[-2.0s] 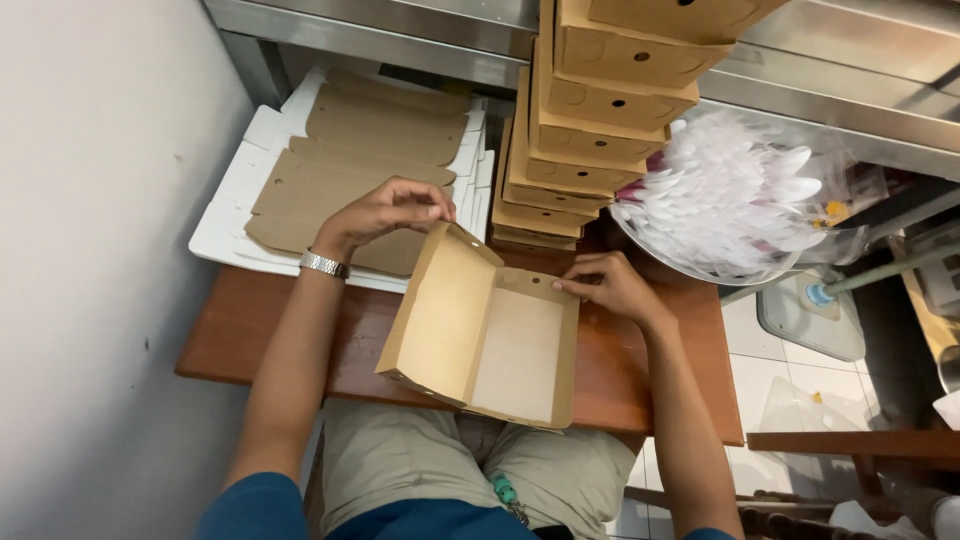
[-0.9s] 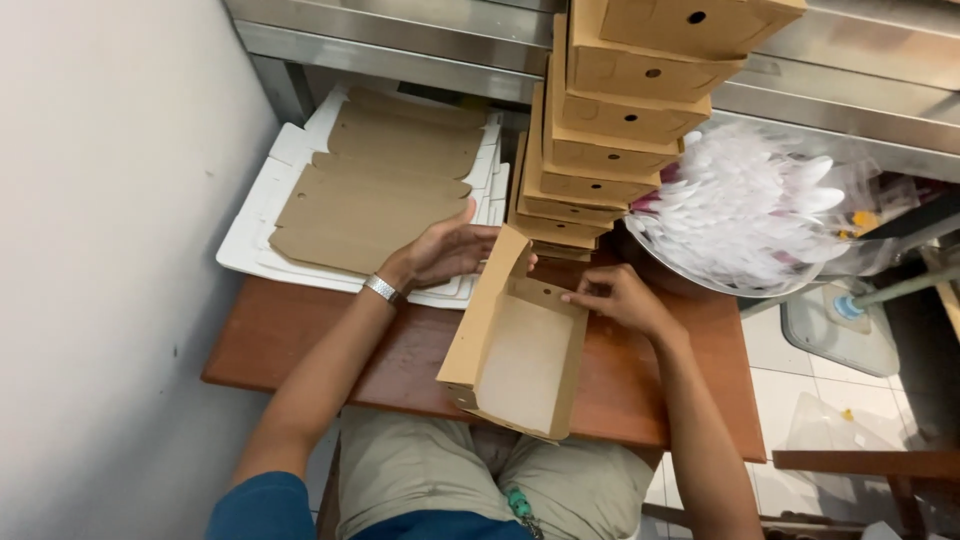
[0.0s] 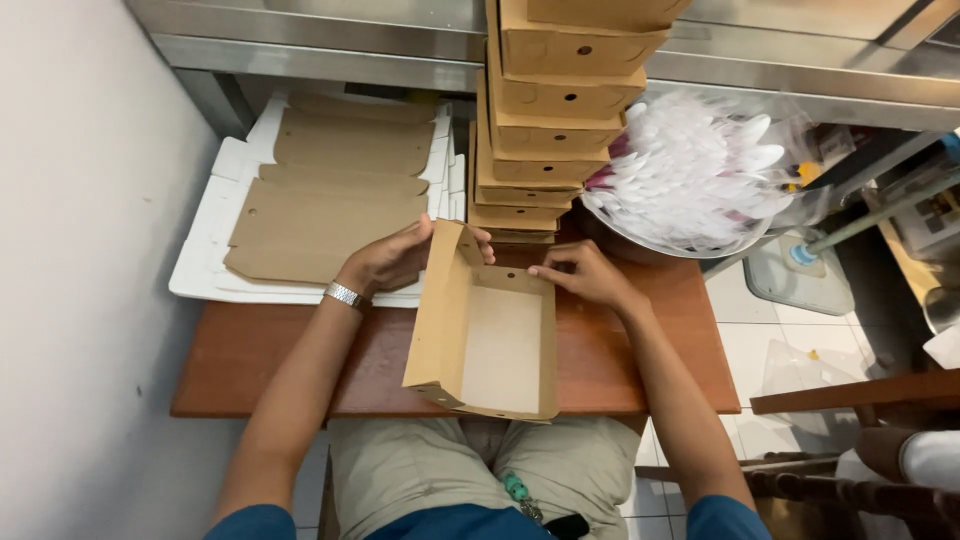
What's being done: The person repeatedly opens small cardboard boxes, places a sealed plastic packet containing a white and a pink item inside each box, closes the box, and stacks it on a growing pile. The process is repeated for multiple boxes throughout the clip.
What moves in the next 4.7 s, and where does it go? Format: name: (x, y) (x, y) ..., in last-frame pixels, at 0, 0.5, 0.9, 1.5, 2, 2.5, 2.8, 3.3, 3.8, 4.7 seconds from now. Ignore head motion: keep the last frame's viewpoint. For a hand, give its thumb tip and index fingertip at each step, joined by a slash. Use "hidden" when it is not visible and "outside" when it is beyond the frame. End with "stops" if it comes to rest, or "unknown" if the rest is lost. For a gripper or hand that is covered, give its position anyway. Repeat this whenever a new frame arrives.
clear packet with white spoon and pink item: hidden hidden hidden hidden (651, 142) (679, 227) (537, 322) (512, 332) (511, 332) (513, 342)
left hand: (431, 212)/(489, 236) (428, 211)/(480, 235) (432, 211)/(482, 238) (437, 215)/(484, 239) (442, 217)/(489, 240) (433, 208)/(479, 239) (437, 209)/(479, 242) (438, 215)/(484, 241) (440, 221)/(481, 250) (455, 234)/(485, 221)
right hand: (531, 274)/(542, 279) (530, 279)/(539, 277) (544, 268)/(548, 273) (628, 175)/(628, 169) (700, 124)/(711, 120) (733, 223)/(760, 221) (588, 341)/(598, 335) (511, 372)/(514, 361) (507, 372)/(508, 372) (476, 427)/(479, 413)

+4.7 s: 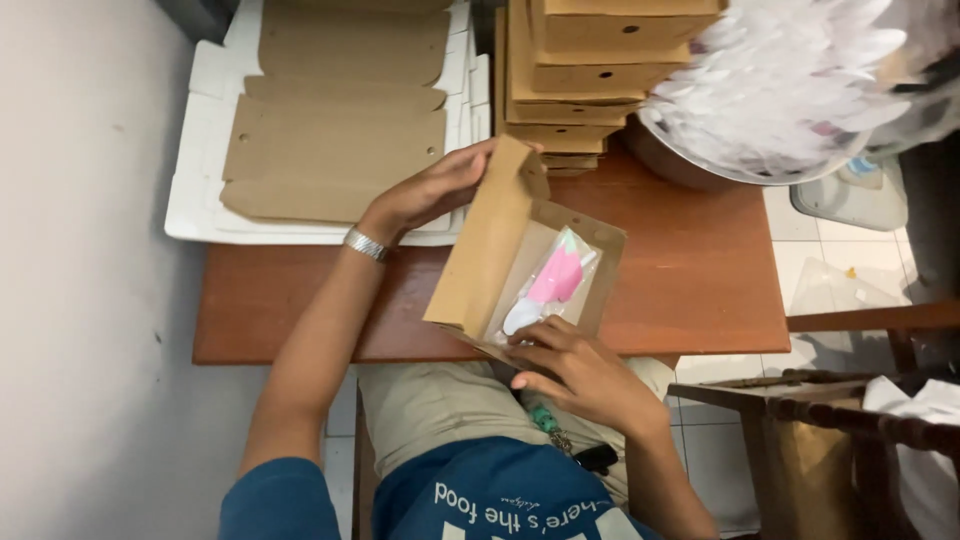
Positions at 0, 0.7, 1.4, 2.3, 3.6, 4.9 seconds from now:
small brown cardboard box: (522, 258) (512, 278) (552, 302) (578, 295) (564, 267) (561, 281)
clear packet with white spoon and pink item: (549, 287) (548, 314) (546, 344) (562, 313) hidden hidden
left hand: (480, 160)/(515, 140) (476, 204)/(504, 190) (479, 296)/(480, 250) (484, 272)/(490, 240) (506, 303)/(483, 237) (455, 327)/(461, 246)
right hand: (510, 382)/(511, 362) (606, 274)/(615, 252) (647, 267)/(636, 269) (695, 279)/(652, 233) (658, 270)/(637, 260) (650, 325)/(641, 238)

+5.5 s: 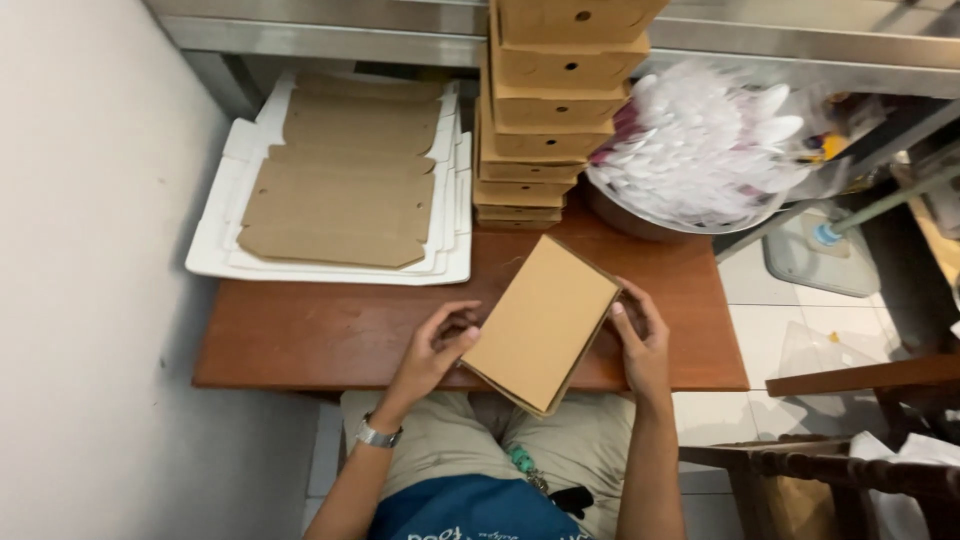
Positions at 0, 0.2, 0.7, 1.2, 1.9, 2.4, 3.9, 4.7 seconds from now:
small brown cardboard box: (542, 324) (542, 326) (536, 329) (533, 316) (515, 303) (513, 305) outside outside
left hand: (478, 331)/(476, 301) (485, 340)/(482, 302) (480, 348)/(481, 302) (480, 352)/(477, 300) (478, 364)/(465, 298) (482, 373)/(466, 305) (460, 329)/(476, 318) (460, 324)/(474, 315)
right hand: (616, 306)/(620, 277) (612, 309)/(616, 279) (601, 312)/(609, 273) (598, 326)/(594, 293) (589, 335)/(579, 296) (568, 352)/(570, 307) outside outside

